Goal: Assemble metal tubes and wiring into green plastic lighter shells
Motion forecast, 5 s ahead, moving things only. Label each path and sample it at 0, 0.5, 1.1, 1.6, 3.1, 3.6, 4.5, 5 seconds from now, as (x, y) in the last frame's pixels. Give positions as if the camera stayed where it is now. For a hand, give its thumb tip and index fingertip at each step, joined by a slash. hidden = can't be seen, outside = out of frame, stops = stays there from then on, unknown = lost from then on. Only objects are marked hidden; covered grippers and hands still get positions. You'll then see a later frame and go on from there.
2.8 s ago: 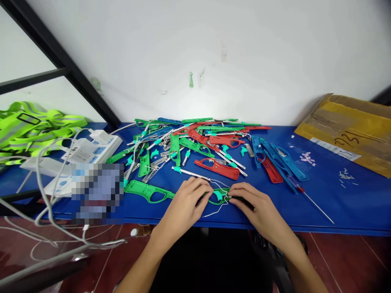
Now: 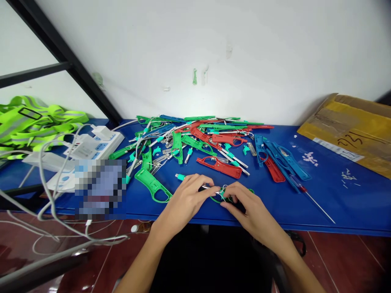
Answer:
left hand: (209, 191)/(221, 191) (208, 192)/(218, 191) (207, 192)/(218, 190) (209, 192)/(217, 189) (204, 194)/(220, 192) (202, 195)/(222, 195) stops
right hand: (222, 203)/(223, 203) (222, 204)/(220, 199) (236, 203)/(227, 201) (235, 201)/(223, 198) (233, 199)/(225, 199) (231, 198)/(226, 200) (230, 198)/(226, 198) (232, 200)/(219, 195)

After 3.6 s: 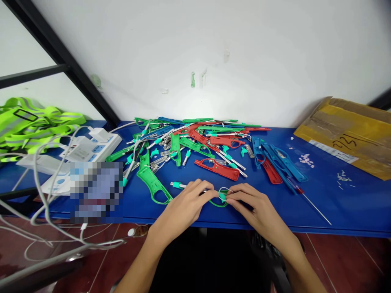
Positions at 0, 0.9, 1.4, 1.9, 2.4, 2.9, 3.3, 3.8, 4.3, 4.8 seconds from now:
empty green lighter shell: (153, 183) (155, 181) (154, 182) (152, 184) (154, 189) (151, 195) stops
left hand: (200, 198)/(220, 197) (198, 199)/(223, 198) (198, 199)/(222, 198) (214, 200)/(217, 197) (223, 200)/(215, 197) (220, 200)/(219, 200) (215, 201)/(221, 197) (211, 197)/(216, 194) (207, 196)/(213, 192) (207, 196)/(210, 193)
right hand: (229, 201)/(224, 203) (227, 200)/(224, 200) (230, 202)/(217, 197) (228, 205)/(219, 202) (228, 204)/(218, 200) (229, 204)/(218, 200) (230, 203)/(217, 196) (229, 201)/(221, 198) (229, 202)/(222, 197) (229, 202)/(225, 198)

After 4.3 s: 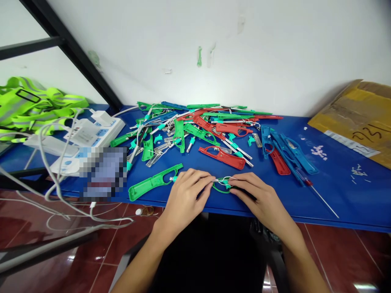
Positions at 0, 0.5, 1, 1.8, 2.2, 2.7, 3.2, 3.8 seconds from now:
metal tube with teal tip: (194, 180) (192, 181) (190, 183) (188, 179) stops
left hand: (211, 183)/(217, 180) (211, 183)/(214, 180) (205, 185)/(209, 181) (202, 180)/(209, 177) (204, 178)/(210, 177) stops
right hand: (233, 190)/(226, 185) (233, 190)/(229, 186) (233, 189)/(224, 179) (235, 188)/(227, 183) (236, 186)/(229, 178) (236, 183)/(229, 183) (225, 182)/(225, 183) (222, 180)/(222, 183)

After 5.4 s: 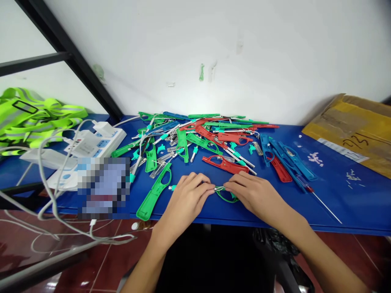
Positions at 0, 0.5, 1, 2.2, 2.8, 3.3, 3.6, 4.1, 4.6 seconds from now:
green lighter shell with trigger and wiring: (225, 194) (230, 194) (234, 193) (236, 194) stops
left hand: (214, 189)/(215, 189) (217, 190)/(221, 189) (220, 187)/(220, 188) (226, 188)/(231, 193) (226, 191)/(228, 195) stops
right hand: (230, 188)/(225, 189) (235, 195)/(229, 188) (251, 196)/(243, 194) (242, 195)/(242, 196) (248, 199)/(243, 200) (246, 196)/(243, 199) (248, 197)/(243, 198) (244, 196)/(240, 197) (244, 196)/(241, 199)

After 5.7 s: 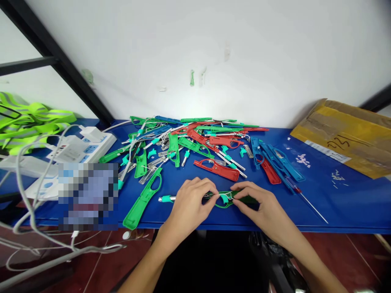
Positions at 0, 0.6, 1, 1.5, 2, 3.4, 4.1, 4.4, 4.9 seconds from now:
green lighter shell with trigger and wiring: (226, 199) (226, 198) (225, 198) (226, 199) (224, 200) (221, 199) (222, 202) (217, 204) (214, 201)
left hand: (216, 194)/(216, 198) (215, 193)/(214, 196) (215, 194)/(214, 197) (217, 193)/(219, 198) (216, 190)/(215, 194) (211, 193)/(216, 195) (213, 196)/(216, 198) (199, 202)/(217, 200) (196, 200)/(198, 199)
right hand: (232, 198)/(234, 203) (236, 198)/(233, 200) (240, 205)/(228, 199) (236, 204)/(228, 195) (238, 207)/(221, 193) (243, 209)/(219, 195) (236, 210)/(220, 197) (231, 211)/(218, 203) (226, 205)/(214, 196)

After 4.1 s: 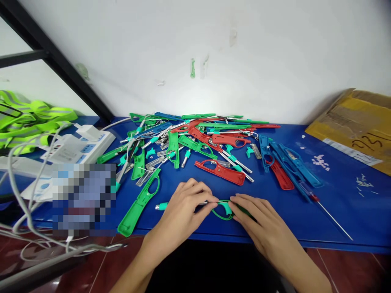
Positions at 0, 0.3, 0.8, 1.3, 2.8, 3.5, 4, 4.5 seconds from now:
green lighter shell with trigger and wiring: (225, 209) (220, 212) (216, 208) (217, 208) (221, 207) (230, 210) (224, 210) (224, 211)
metal tube with teal tip: (183, 205) (177, 206) (177, 202) (178, 202) (174, 202) (171, 203) stops
clear lighter gas tank: hidden hidden hidden hidden (243, 194) (248, 205) (336, 175) (336, 167)
left hand: (215, 202)/(219, 204) (199, 209)/(219, 208) (197, 204)/(199, 204) (199, 210)/(198, 203) (206, 207)/(206, 194) (217, 209)/(225, 203) (215, 208)/(222, 197) (215, 208)/(222, 197)
right hand: (242, 219)/(223, 204) (236, 220)/(220, 210) (230, 215)/(216, 203) (230, 213)/(217, 202) (255, 200)/(240, 191) (246, 205)/(243, 201) (317, 169)/(316, 168) (315, 160)/(322, 167)

